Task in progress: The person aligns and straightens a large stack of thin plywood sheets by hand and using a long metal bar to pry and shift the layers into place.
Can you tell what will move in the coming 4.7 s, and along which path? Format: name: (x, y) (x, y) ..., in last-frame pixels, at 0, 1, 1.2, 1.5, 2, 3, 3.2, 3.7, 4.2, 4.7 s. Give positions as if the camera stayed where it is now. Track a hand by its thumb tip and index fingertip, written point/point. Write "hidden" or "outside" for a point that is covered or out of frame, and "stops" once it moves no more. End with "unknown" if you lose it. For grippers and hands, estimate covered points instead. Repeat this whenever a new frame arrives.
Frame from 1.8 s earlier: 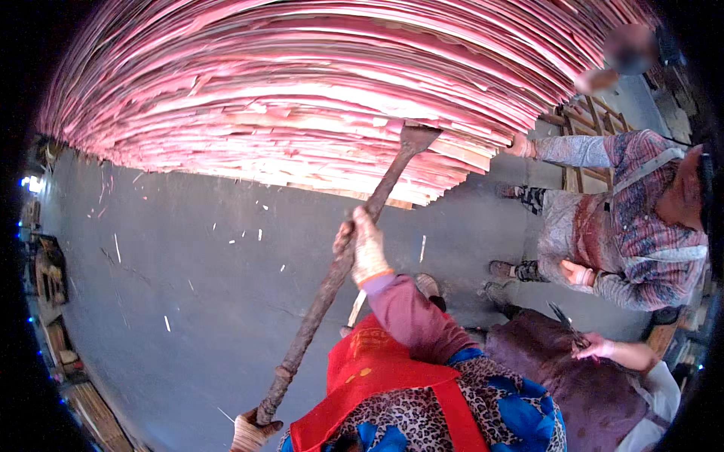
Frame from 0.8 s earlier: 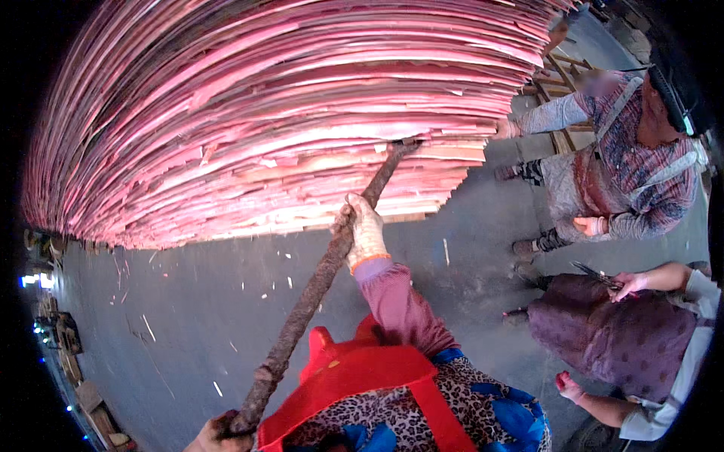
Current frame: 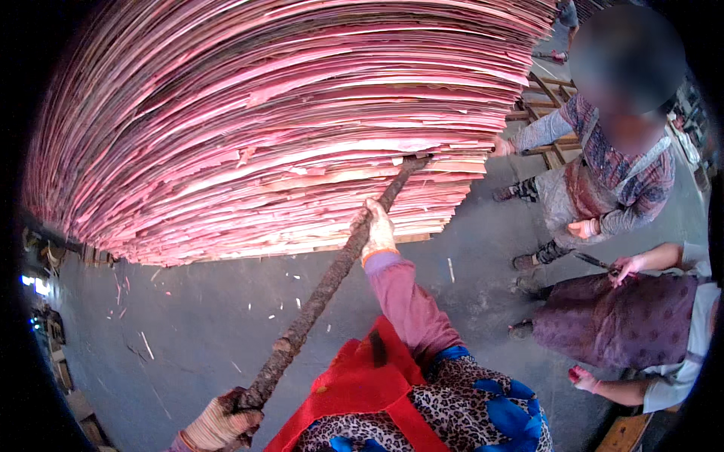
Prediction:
long rusty metal pry bar: (325, 290) (328, 282) (327, 287) (329, 289) (345, 290) (315, 308) (299, 322) (310, 295) (313, 286) (315, 288)
left hand: (259, 424)/(257, 415) (236, 434)/(247, 424) (247, 411)/(254, 406) (251, 419)/(238, 406) (283, 413)/(275, 407) outside/(227, 441) outside outside/(214, 451) (256, 407)/(249, 402) (260, 389)/(254, 387)
right hand: (369, 202)/(366, 211) (348, 222)/(347, 228) (348, 226)/(347, 229) (353, 223)/(351, 225) (358, 232)/(356, 227) (371, 207)/(363, 209) (351, 211)/(346, 221) (350, 198)/(346, 207) (335, 222)/(336, 217) (339, 225)/(339, 222)

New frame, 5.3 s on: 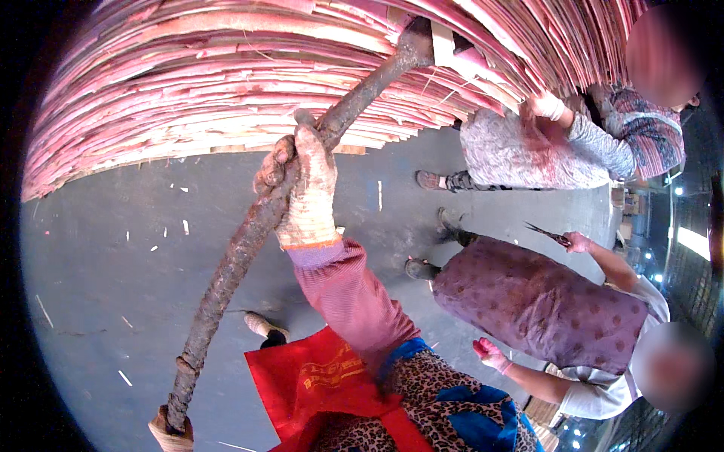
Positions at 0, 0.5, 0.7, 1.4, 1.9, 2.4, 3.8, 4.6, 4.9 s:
long rusty metal pry bar: (241, 251) (133, 241) (159, 255) (203, 226) (207, 218) (208, 206) (203, 197) (197, 198) (194, 199)
right hand: (310, 129)/(301, 115) (337, 31)/(317, 46) (284, 62)/(285, 65) (298, 84)/(296, 84) (296, 89)/(296, 86) (295, 86)/(293, 86) (295, 87)/(288, 99) stops

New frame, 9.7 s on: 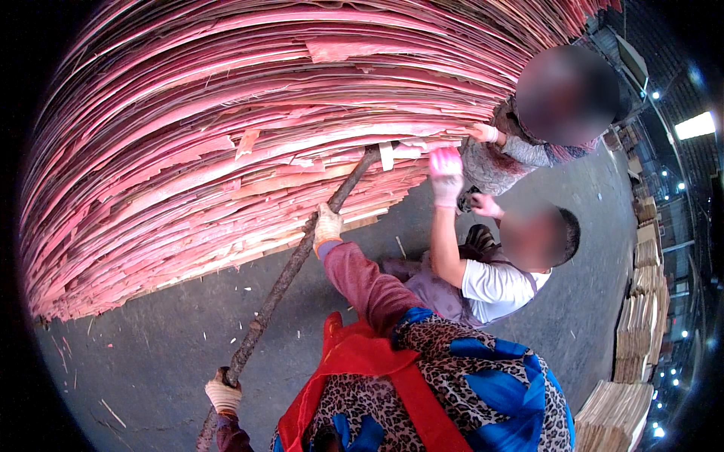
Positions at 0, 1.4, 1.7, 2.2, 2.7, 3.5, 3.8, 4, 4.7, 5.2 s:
long rusty metal pry bar: (285, 278) (275, 293) (271, 312) (422, 394) (455, 403) (556, 220) stops
left hand: (234, 381)/(227, 372) (221, 409)/(212, 397) outside/(211, 438) outside/(280, 444) (397, 442)/(347, 440) outside (470, 381)/(474, 388) (496, 339)/(500, 346) (527, 225)/(526, 232) (544, 196)/(541, 199)
right hand: (321, 203)/(320, 209) (318, 199)/(315, 204) (345, 168)/(321, 175) (400, 318)/(394, 302) (488, 346)/(484, 346) (502, 359)/(502, 358) (545, 293)/(543, 297) (551, 253)/(548, 261) (542, 211)/(540, 211) (520, 160)/(517, 161)

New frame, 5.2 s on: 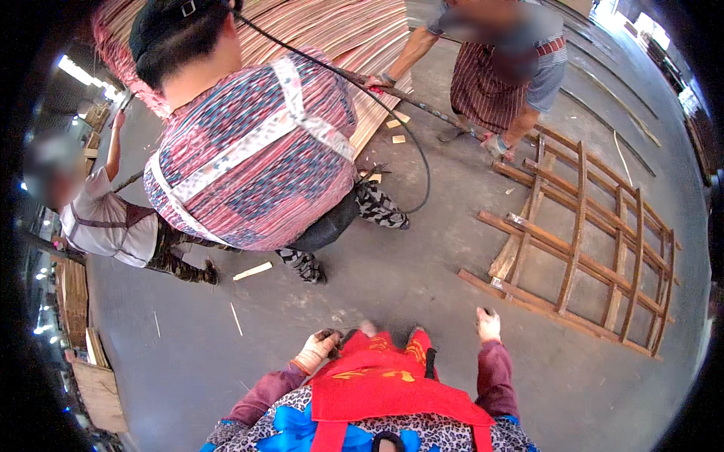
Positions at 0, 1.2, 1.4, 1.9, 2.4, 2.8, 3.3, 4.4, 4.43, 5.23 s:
left hand: (337, 331)/(341, 333) (455, 165)/(452, 159) (431, 165)/(425, 160) (401, 151)/(394, 151) (378, 172)/(371, 172) (371, 161)/(370, 163) (348, 115)/(345, 113) (324, 103)/(319, 91) (326, 102)/(322, 90) (312, 99)/(312, 80)
right hand: (478, 308)/(480, 307) (398, 123)/(400, 133) (380, 125)/(381, 133) (371, 114)/(366, 110) (375, 122)/(375, 128) (388, 114)/(389, 121) (367, 98)/(365, 98) (348, 74)/(342, 60) (348, 74)/(342, 60) (354, 66)/(350, 54)

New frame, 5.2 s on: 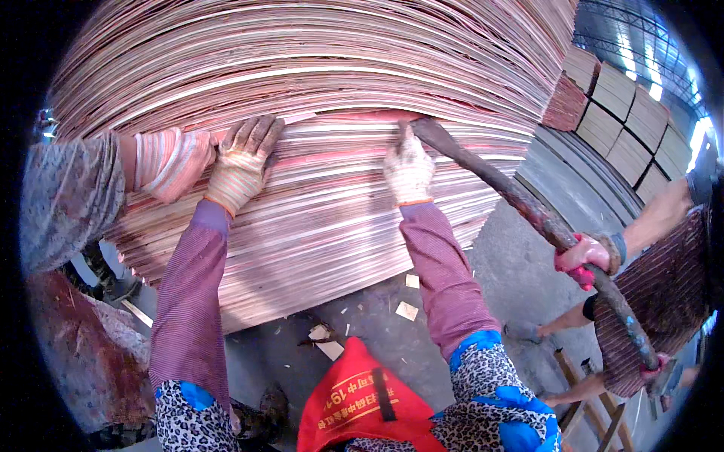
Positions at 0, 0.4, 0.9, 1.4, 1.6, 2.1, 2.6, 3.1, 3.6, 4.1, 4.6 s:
thin pink plywood sheet: (266, 122) (266, 122) (266, 122) (238, 129) (210, 138) (163, 163) (135, 177) (143, 172) (136, 175) (146, 167) (158, 162)
left hand: (270, 161)/(283, 120) (275, 156)/(286, 119) (276, 156)/(276, 120) (251, 156)/(252, 121) (215, 159)/(207, 132) (188, 174)/(186, 148) (203, 175)/(195, 150) (162, 191)/(147, 163) (170, 183)/(152, 162) (170, 181)/(151, 160) (167, 171)/(155, 159)
right hand: (393, 149)/(402, 121) (388, 143)/(405, 115) (262, 300)/(268, 282) (278, 233)/(279, 223) (283, 212)/(285, 202) (266, 115)/(264, 62) (205, 129)/(194, 60) (212, 124)/(202, 55) (198, 183)/(176, 149) (191, 179)/(177, 146) (200, 170)/(190, 143)

